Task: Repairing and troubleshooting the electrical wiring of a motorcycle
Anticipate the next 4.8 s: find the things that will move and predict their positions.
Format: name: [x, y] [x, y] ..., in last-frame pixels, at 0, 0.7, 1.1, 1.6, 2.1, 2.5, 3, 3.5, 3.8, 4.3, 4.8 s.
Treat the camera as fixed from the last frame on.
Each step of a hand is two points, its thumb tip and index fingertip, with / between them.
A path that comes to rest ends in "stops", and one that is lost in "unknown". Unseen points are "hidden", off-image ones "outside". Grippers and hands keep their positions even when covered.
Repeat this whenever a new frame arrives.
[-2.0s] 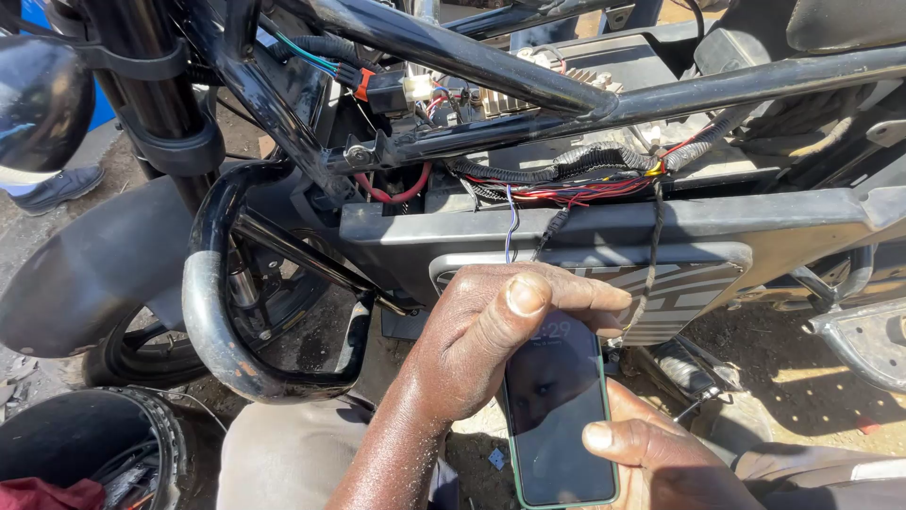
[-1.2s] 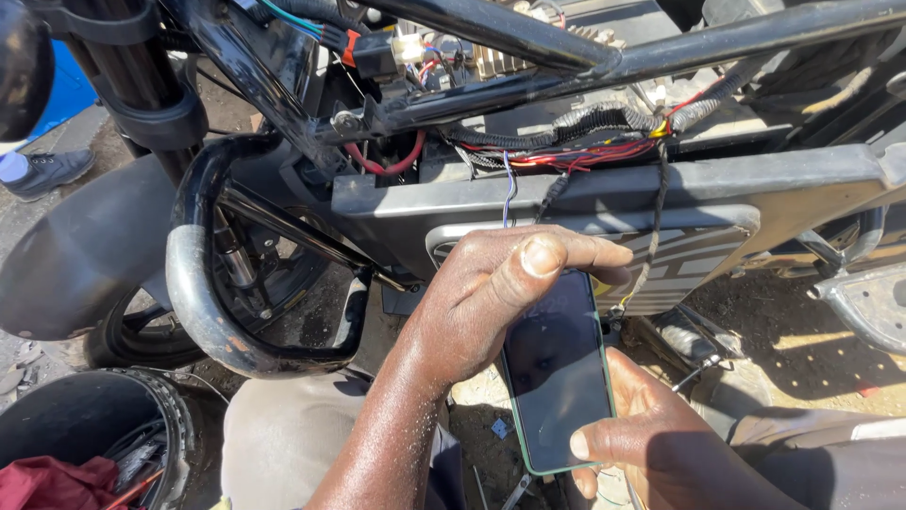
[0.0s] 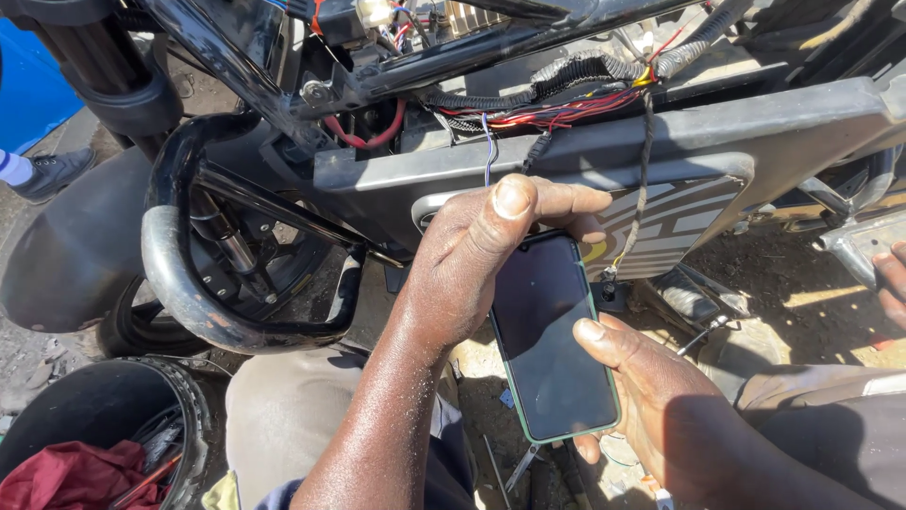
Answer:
smartphone in green case: [553, 337] [546, 328] [548, 330] [540, 337] [522, 335] [490, 291] [469, 286] [485, 290] stops
left hand: [518, 189]/[600, 202] [524, 185]/[597, 195] [527, 178]/[600, 196] [496, 174]/[583, 194] [518, 213]/[588, 204] [455, 260]/[541, 233] [365, 198]/[477, 173] [375, 209]/[499, 185] [353, 205]/[496, 179] [362, 158]/[462, 131] [363, 164]/[460, 140]
right hand: [574, 319]/[502, 308] [563, 393]/[529, 351] [550, 396]/[530, 349] [562, 359]/[526, 354] [562, 322]/[499, 323] [530, 289]/[492, 290] [502, 400]/[439, 303] [505, 393]/[477, 327] [504, 379]/[464, 309] [523, 385]/[458, 290] [518, 401]/[455, 277]

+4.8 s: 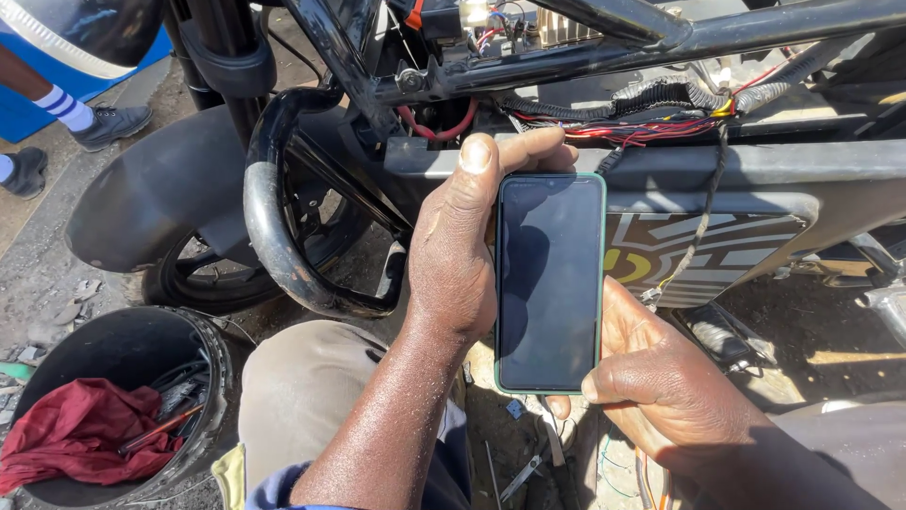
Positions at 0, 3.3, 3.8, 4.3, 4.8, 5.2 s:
left hand: [477, 148]/[559, 141] [362, 276]/[331, 293] [349, 238]/[302, 296] [349, 229]/[302, 297] [350, 219]/[305, 287] [360, 214]/[337, 246]

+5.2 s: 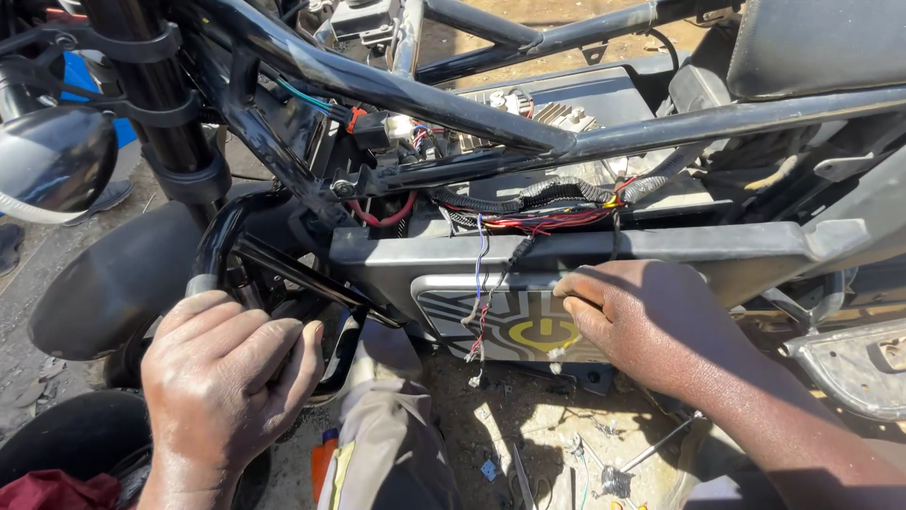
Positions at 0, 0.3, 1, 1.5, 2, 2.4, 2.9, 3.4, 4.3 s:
left hand: [316, 316]/[297, 345] [320, 313]/[301, 343] [318, 317]/[299, 347] [317, 318]/[285, 369] [492, 277]/[481, 280] [522, 263]/[493, 262] [525, 275]/[528, 281] [491, 225]/[513, 220] [506, 219]/[517, 206]
right hand: [572, 304]/[558, 296] [572, 266]/[594, 285] [604, 164]/[583, 130] [498, 118]/[460, 103] [574, 249]/[571, 243] [548, 246]/[553, 254] [545, 248]/[541, 252] [505, 268]/[549, 273] [547, 245]/[546, 253]

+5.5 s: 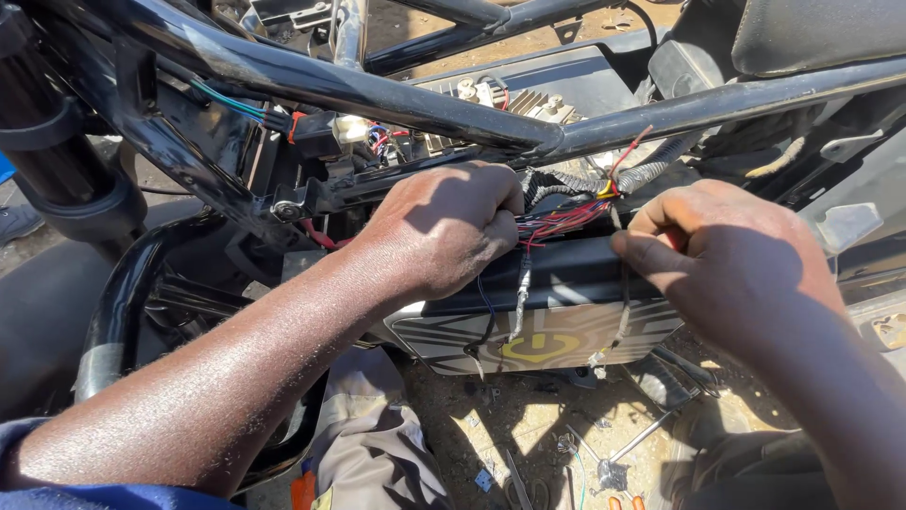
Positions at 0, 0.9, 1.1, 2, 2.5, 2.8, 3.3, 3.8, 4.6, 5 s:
wiring harness with black corrugated sleeve: [552, 220] [552, 220] [553, 221] [541, 215] [546, 215] [521, 218] [516, 222] [514, 226] [548, 220] [546, 225]
left hand: [497, 226]/[499, 226] [502, 243]/[506, 221] [502, 246]/[505, 220] [495, 228]/[502, 212] [490, 233]/[501, 218] [475, 261]/[499, 219] [496, 250]/[498, 219] [490, 238]/[502, 226] [482, 252]/[509, 220] [481, 251]/[508, 223]
right hand: [630, 240]/[659, 268] [554, 253]/[561, 266] [544, 280]/[578, 317] [556, 271]/[567, 222] [524, 256]/[528, 262] [525, 249]/[528, 255] [528, 255]/[540, 261] [526, 254]/[539, 261] [593, 182]/[585, 161] [635, 215]/[584, 206]

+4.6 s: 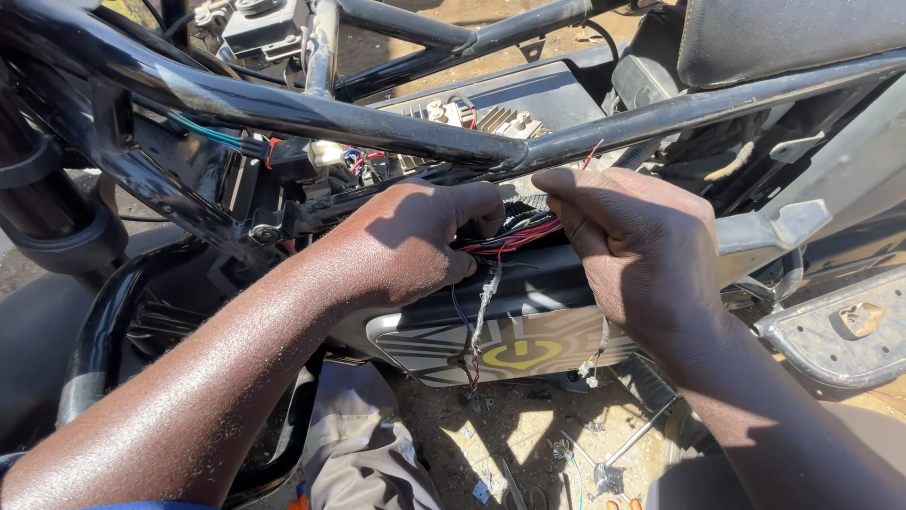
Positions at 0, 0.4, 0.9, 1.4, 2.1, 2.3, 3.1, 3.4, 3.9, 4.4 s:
wiring harness with black corrugated sleeve: [515, 234] [513, 239] [513, 237] [524, 235] [524, 234] [527, 230] [537, 236] [546, 233] [540, 231] [533, 237]
left hand: [455, 267]/[480, 235] [455, 266]/[479, 239] [457, 269]/[481, 241] [454, 271]/[481, 242] [457, 269]/[478, 234] [486, 233]/[484, 211] [499, 248]/[503, 214] [526, 233]/[516, 235] [505, 233]/[528, 234] [487, 233]/[513, 246]
right hand: [554, 197]/[544, 178] [596, 225]/[547, 219] [555, 250]/[543, 244] [590, 180]/[580, 151] [634, 168]/[628, 188] [647, 155]/[634, 196] [567, 251]/[558, 214] [590, 251]/[551, 204] [575, 240]/[555, 215] [562, 253]/[558, 219]

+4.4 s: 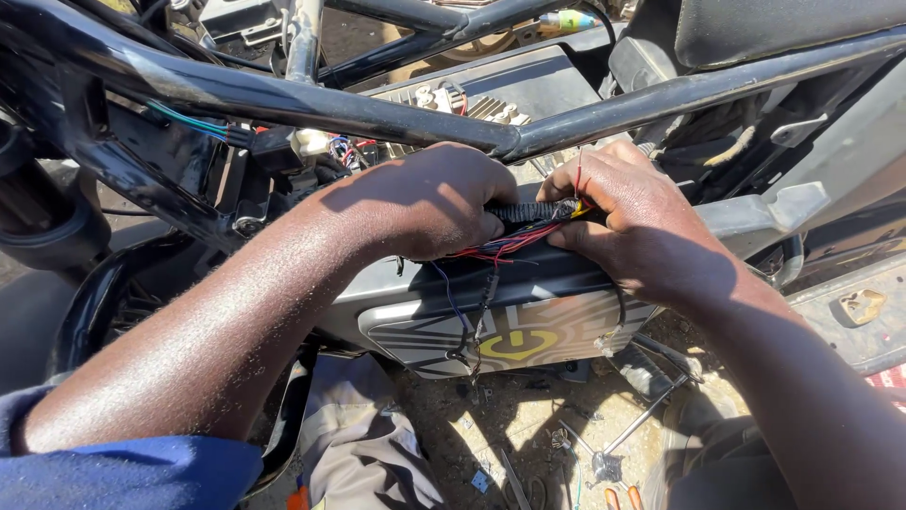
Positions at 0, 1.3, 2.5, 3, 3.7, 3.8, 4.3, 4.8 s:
wiring harness with black corrugated sleeve: [524, 224] [515, 223] [526, 228] [527, 229] [507, 230] [504, 231] [452, 237] [435, 246]
left hand: [476, 220]/[504, 234] [455, 250]/[451, 250] [508, 229]/[489, 256] [503, 246]/[470, 263] [443, 233]/[489, 247] [414, 223]/[478, 235] [390, 259]/[428, 250] [365, 270]/[414, 219]
right hand: [554, 240]/[550, 206] [545, 234]/[540, 210] [575, 225]/[546, 208] [568, 226]/[543, 205] [558, 245]/[576, 273] [570, 226]/[612, 267] [464, 265]/[457, 249] [457, 266]/[445, 246]

